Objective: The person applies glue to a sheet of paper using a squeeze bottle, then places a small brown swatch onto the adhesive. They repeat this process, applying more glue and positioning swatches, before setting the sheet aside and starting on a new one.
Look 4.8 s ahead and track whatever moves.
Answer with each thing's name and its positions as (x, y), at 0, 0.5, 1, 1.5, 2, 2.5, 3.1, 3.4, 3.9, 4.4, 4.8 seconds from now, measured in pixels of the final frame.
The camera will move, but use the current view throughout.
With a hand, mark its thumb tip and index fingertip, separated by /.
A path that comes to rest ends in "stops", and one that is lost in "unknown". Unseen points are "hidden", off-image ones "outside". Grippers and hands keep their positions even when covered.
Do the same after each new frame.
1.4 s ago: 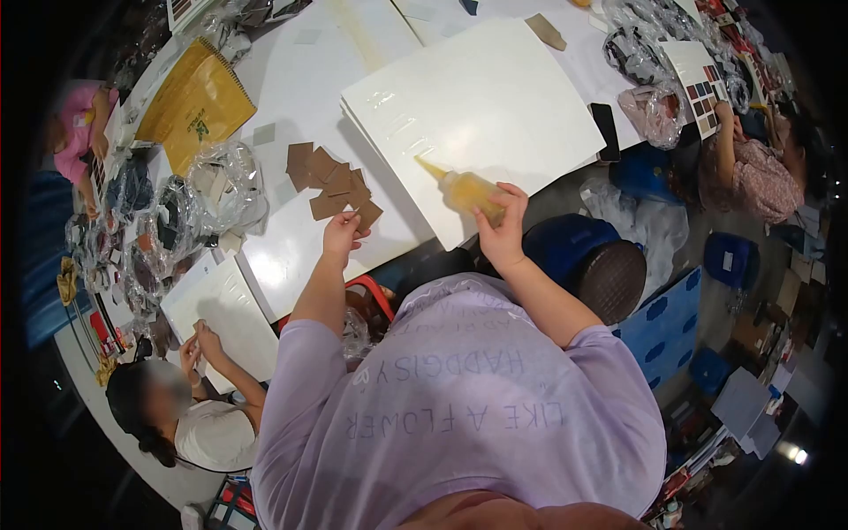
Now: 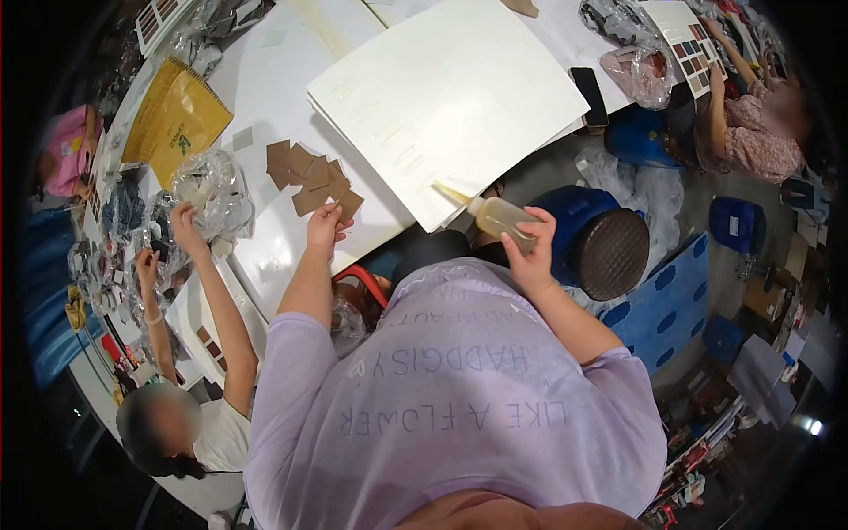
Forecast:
yellow glue squeeze bottle: (500, 217) (539, 195) (526, 185) (504, 171) (488, 163) (481, 131) (464, 109) (456, 96) (445, 78) (422, 80) (473, 53)
right hand: (500, 237)/(517, 227) (540, 211)/(559, 202) (530, 201)/(548, 191) (515, 189)/(530, 177) (501, 172)/(519, 159) (491, 144)/(510, 130) (477, 122)/(490, 107) (465, 107)/(481, 95) (455, 90)/(468, 75) (435, 87)/(447, 70) (480, 60)/(495, 48)

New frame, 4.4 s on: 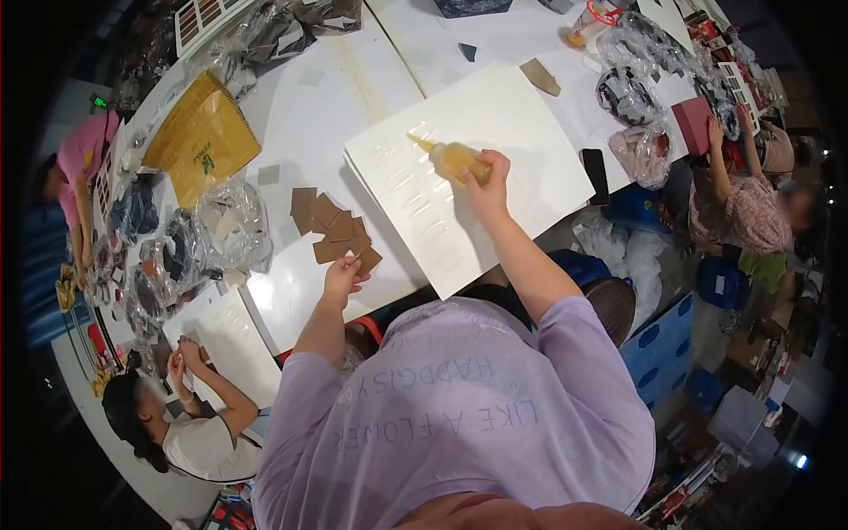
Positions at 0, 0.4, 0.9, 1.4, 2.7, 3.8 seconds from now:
yellow glue squeeze bottle: (456, 162) (503, 140) (498, 157) (514, 172) (552, 211) (564, 250)
small brown swatch: (367, 261) (367, 261) (367, 261) (366, 262) (412, 269) (463, 268)
left hand: (358, 262)/(359, 262) (359, 261)/(359, 261) (359, 262)/(359, 261) (358, 263)/(358, 264) (404, 278)/(397, 268) (449, 276)/(456, 262)
right hand: (466, 170)/(480, 157) (508, 147)/(523, 138) (509, 163)/(524, 153) (523, 180)/(538, 169) (557, 223)/(572, 213) (568, 261)/(582, 252)

